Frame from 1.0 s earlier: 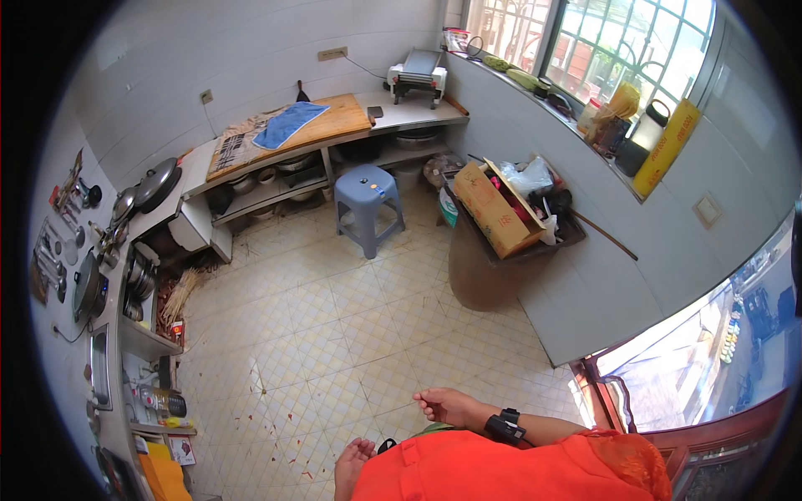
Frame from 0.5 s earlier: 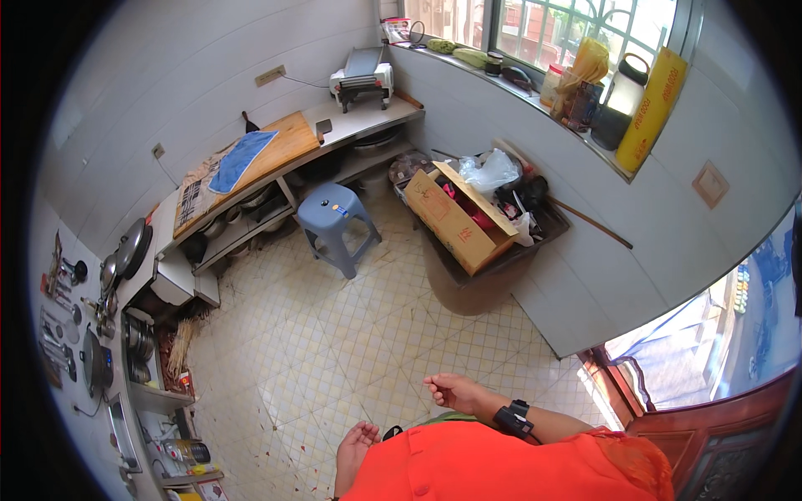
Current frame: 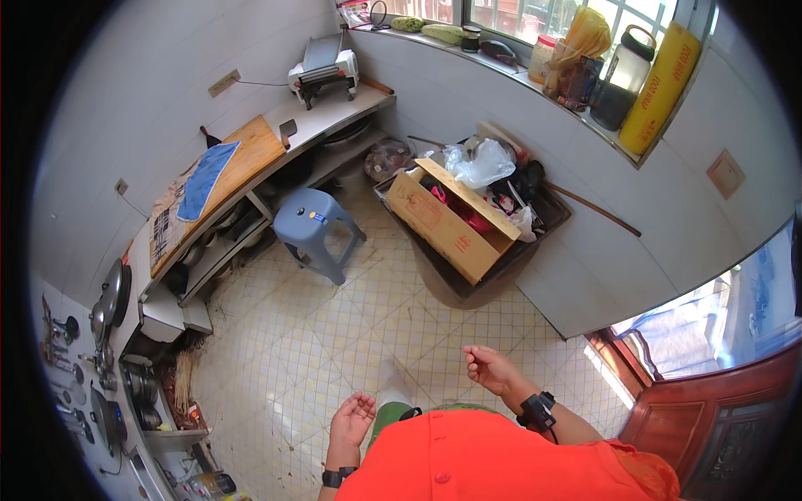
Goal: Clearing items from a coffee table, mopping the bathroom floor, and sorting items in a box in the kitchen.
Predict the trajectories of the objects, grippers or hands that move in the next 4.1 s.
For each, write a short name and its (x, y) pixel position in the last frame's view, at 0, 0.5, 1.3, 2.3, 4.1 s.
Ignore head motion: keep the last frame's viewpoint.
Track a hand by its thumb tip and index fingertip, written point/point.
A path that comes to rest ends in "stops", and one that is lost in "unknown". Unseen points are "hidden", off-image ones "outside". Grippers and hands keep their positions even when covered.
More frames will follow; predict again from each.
pink bag: (474, 219) (474, 219) (474, 219) (485, 206) (538, 202)
left hand: (354, 400)/(358, 395) (328, 271)/(334, 270) (416, 214)/(425, 212) (411, 219)/(421, 217) (402, 217)/(408, 219)
right hand: (476, 347)/(467, 349) (475, 267)/(469, 267) (479, 226)/(482, 204) (527, 217)/(524, 220) (477, 238)/(474, 228)

